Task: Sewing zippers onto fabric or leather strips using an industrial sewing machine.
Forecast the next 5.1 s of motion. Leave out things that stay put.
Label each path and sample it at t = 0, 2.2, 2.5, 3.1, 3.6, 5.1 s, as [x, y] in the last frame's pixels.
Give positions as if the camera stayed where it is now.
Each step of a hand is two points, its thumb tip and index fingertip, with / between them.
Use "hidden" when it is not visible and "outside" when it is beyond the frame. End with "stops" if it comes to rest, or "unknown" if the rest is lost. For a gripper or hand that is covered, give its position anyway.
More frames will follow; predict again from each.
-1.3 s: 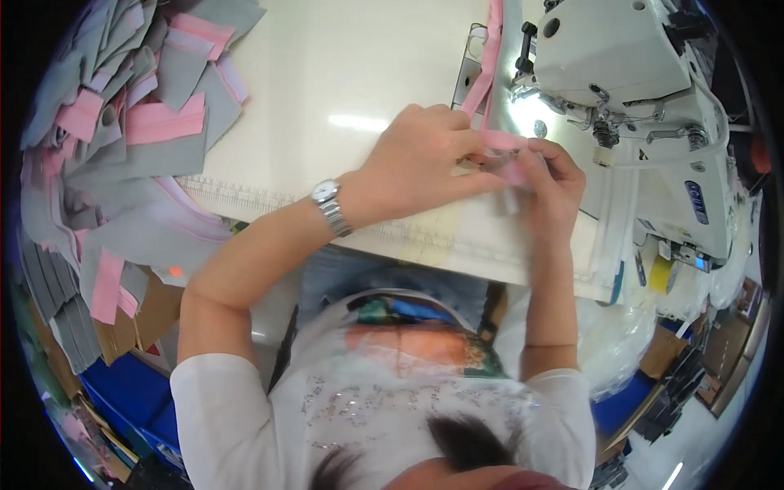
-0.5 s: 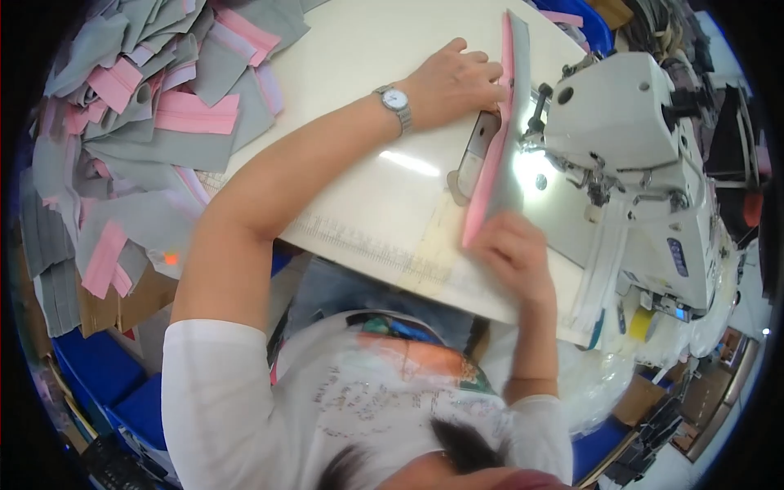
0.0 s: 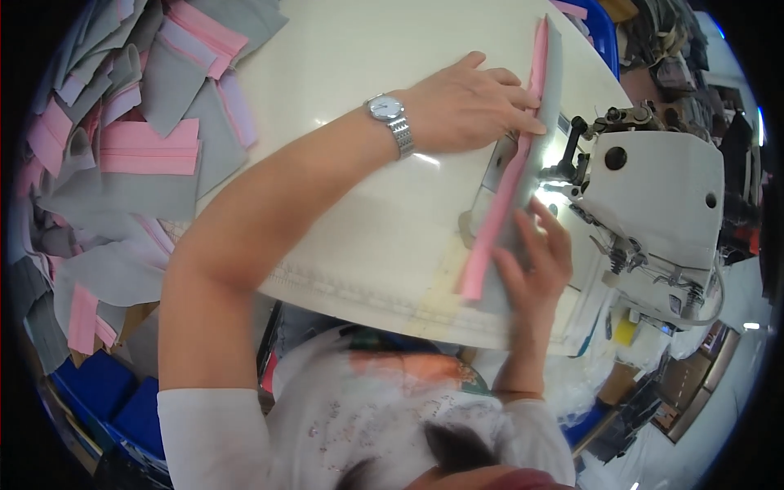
gray fabric strip with pink zipper: [523, 159] [530, 186] [531, 181] [512, 195] [502, 208] [514, 171]
left hand: [510, 124]/[529, 123] [473, 243]/[470, 224] [474, 255]/[484, 235] [431, 277]/[460, 261] [434, 295]/[462, 282] [464, 253]/[478, 242]
right hand: [497, 247]/[514, 218] [494, 272]/[496, 257] [473, 288]/[473, 269] [471, 304]/[476, 286] [471, 310]/[472, 296] [466, 315]/[471, 296]

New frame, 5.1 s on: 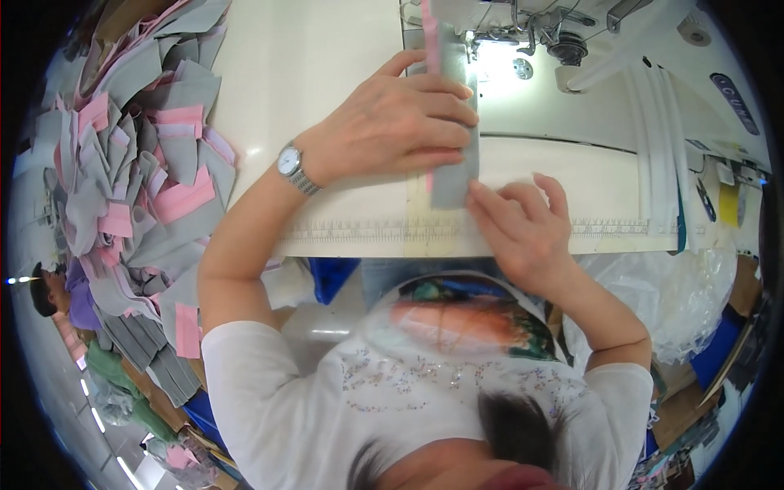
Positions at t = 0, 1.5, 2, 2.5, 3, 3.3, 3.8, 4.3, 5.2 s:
gray fabric strip with pink zipper: [448, 55] [435, 15] outside outside outside outside [278, 70] [309, 104] [308, 105]
left hand: [449, 159]/[456, 141] [439, 136]/[459, 124] [440, 82]/[450, 76] [445, 81]/[457, 75] [432, 43]/[444, 37] outside [284, 68]/[315, 30] [463, 99]/[468, 81] [459, 101]/[468, 87]
right hand: [493, 226]/[484, 201] [503, 155]/[488, 129] [500, 96]/[492, 84] [509, 92]/[493, 82] [525, 91]/[517, 85] [532, 81]/[528, 79] [528, 83]/[528, 76] [520, 84]/[528, 77] [510, 106]/[485, 86]

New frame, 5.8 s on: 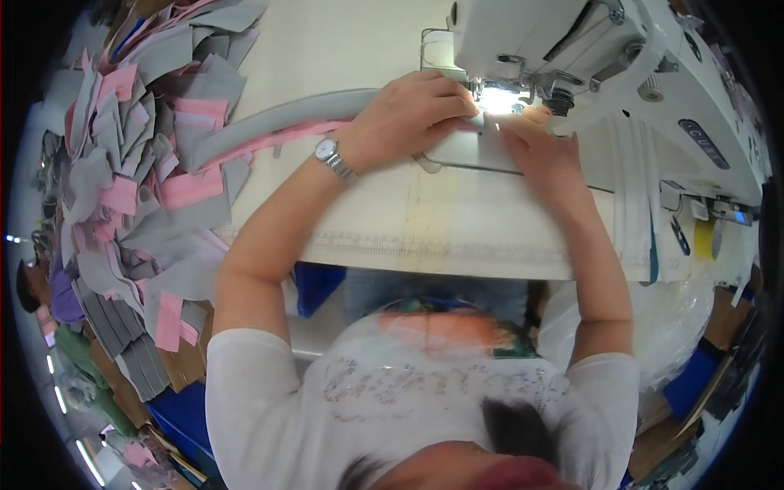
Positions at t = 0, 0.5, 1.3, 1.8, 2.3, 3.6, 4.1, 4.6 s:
gray fabric strip with pink zipper: [328, 110] [326, 110] [326, 105] [313, 101] [331, 156] [368, 202] [383, 208] [397, 188]
left hand: [466, 128]/[467, 114] [470, 125]/[476, 112] [461, 125]/[470, 117] [453, 96]/[455, 82] [395, 123]/[419, 107] [306, 175]/[312, 144] [336, 203]/[341, 175] [381, 202]/[385, 181]
right hand: [506, 130]/[491, 116] [510, 128]/[495, 114] [510, 132]/[492, 121] [520, 128]/[510, 122] [518, 157]/[507, 137] [545, 213]/[535, 212] [562, 202]/[545, 218] [564, 202]/[559, 210]

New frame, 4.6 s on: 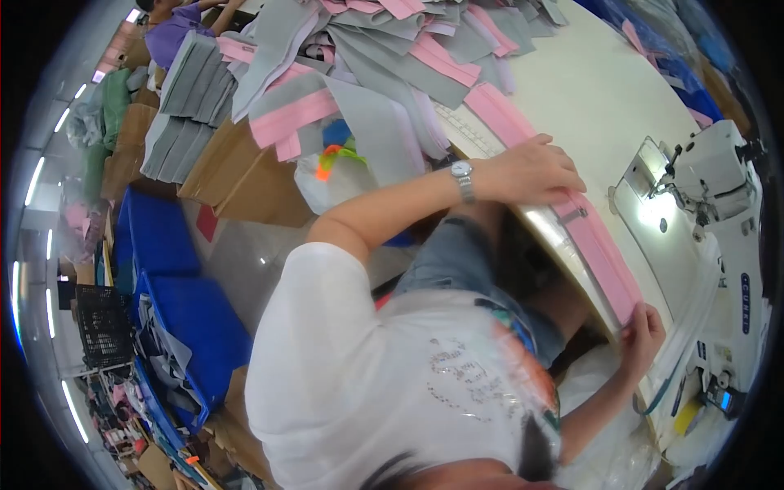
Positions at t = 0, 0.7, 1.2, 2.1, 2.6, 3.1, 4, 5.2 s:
gray fabric strip with pink zipper: [566, 206] [549, 188] outside hidden hidden hidden hidden hidden
gray fabric strip with pink zipper and lilac lining: hidden hidden hidden hidden hidden outside [618, 207] [624, 220]
left hand: [564, 202]/[576, 192] [535, 169]/[540, 164] outside outside [428, 12]/outside outside [557, 196]/[576, 178] [582, 144]/[604, 132]
right hand: [642, 303]/[634, 308] [643, 292]/[637, 288] [620, 310]/[617, 307] [630, 296]/[627, 293] [475, 41]/outside outside [599, 256]/[617, 221] [620, 288]/[627, 269]

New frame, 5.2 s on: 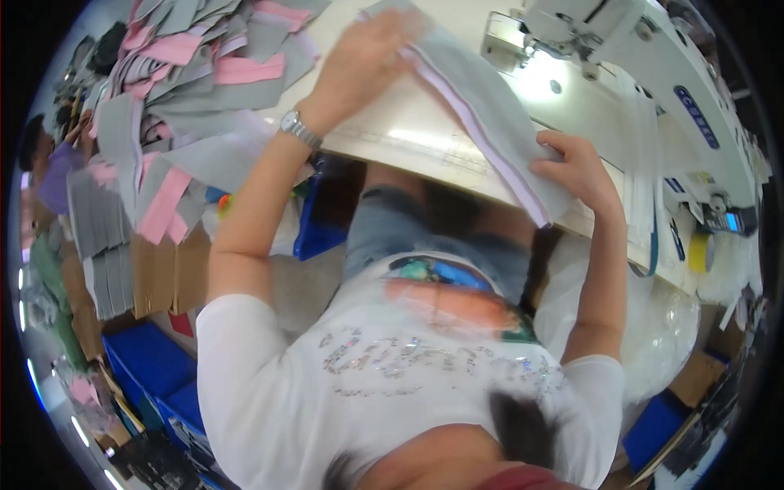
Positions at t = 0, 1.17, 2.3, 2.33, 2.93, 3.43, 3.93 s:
gray fabric strip with pink zipper and lilac lining: [478, 104] [433, 105] [417, 60] [415, 60] [452, 71] [442, 72] [431, 72]
long white reinforcement strip: hidden [610, 268] [398, 89] [395, 86] [426, 101] [420, 95] [402, 87]
left hand: [402, 59]/[414, 34] [633, 298]/[664, 317] [480, 131]/[500, 128] [469, 126]/[490, 123] [471, 123]/[494, 119] [475, 115]/[497, 115] [474, 123]/[502, 128]

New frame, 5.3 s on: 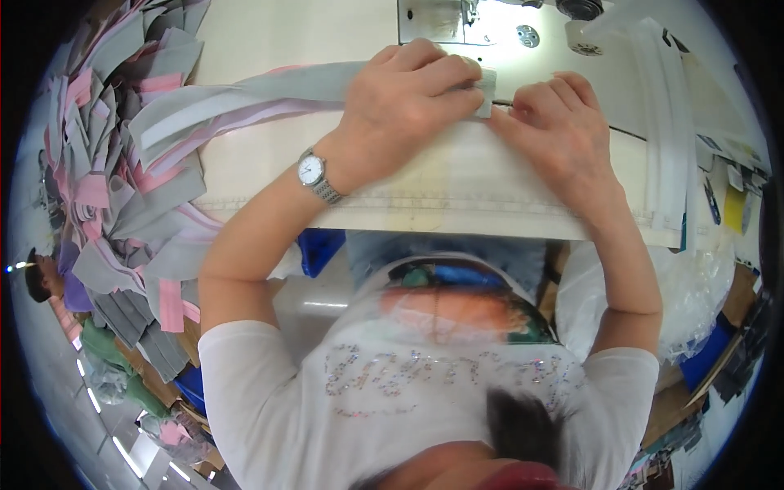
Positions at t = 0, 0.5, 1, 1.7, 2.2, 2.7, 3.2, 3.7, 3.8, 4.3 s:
gray fabric strip with pink zipper and lilac lining: [312, 88] [301, 89] [303, 91] [286, 71] [288, 53] [277, 52] [275, 41] [271, 46] [260, 58] [388, 162]
long white reinforcement strip: [251, 97] [233, 102] [248, 102] [236, 86] [238, 70] [236, 66] [231, 58] [231, 60] [221, 72] [385, 220]
left hand: [450, 105]/[474, 93] [468, 108]/[489, 89] [448, 114]/[475, 91] [430, 97]/[459, 78] [440, 69]/[465, 52] [442, 51]/[459, 42] [442, 35]/[461, 30] [431, 23]/[441, 10] [428, 19]/outside [442, 29]/[428, 14]
right hand: [524, 124]/[503, 112] [534, 124]/[506, 110] [533, 96]/[499, 78] [536, 89]/[491, 63] [533, 71]/[496, 47] [519, 64]/[492, 54] [536, 48]/[517, 36] [551, 53]/[543, 36] [543, 47]/[536, 31] [481, 95]/[471, 79]

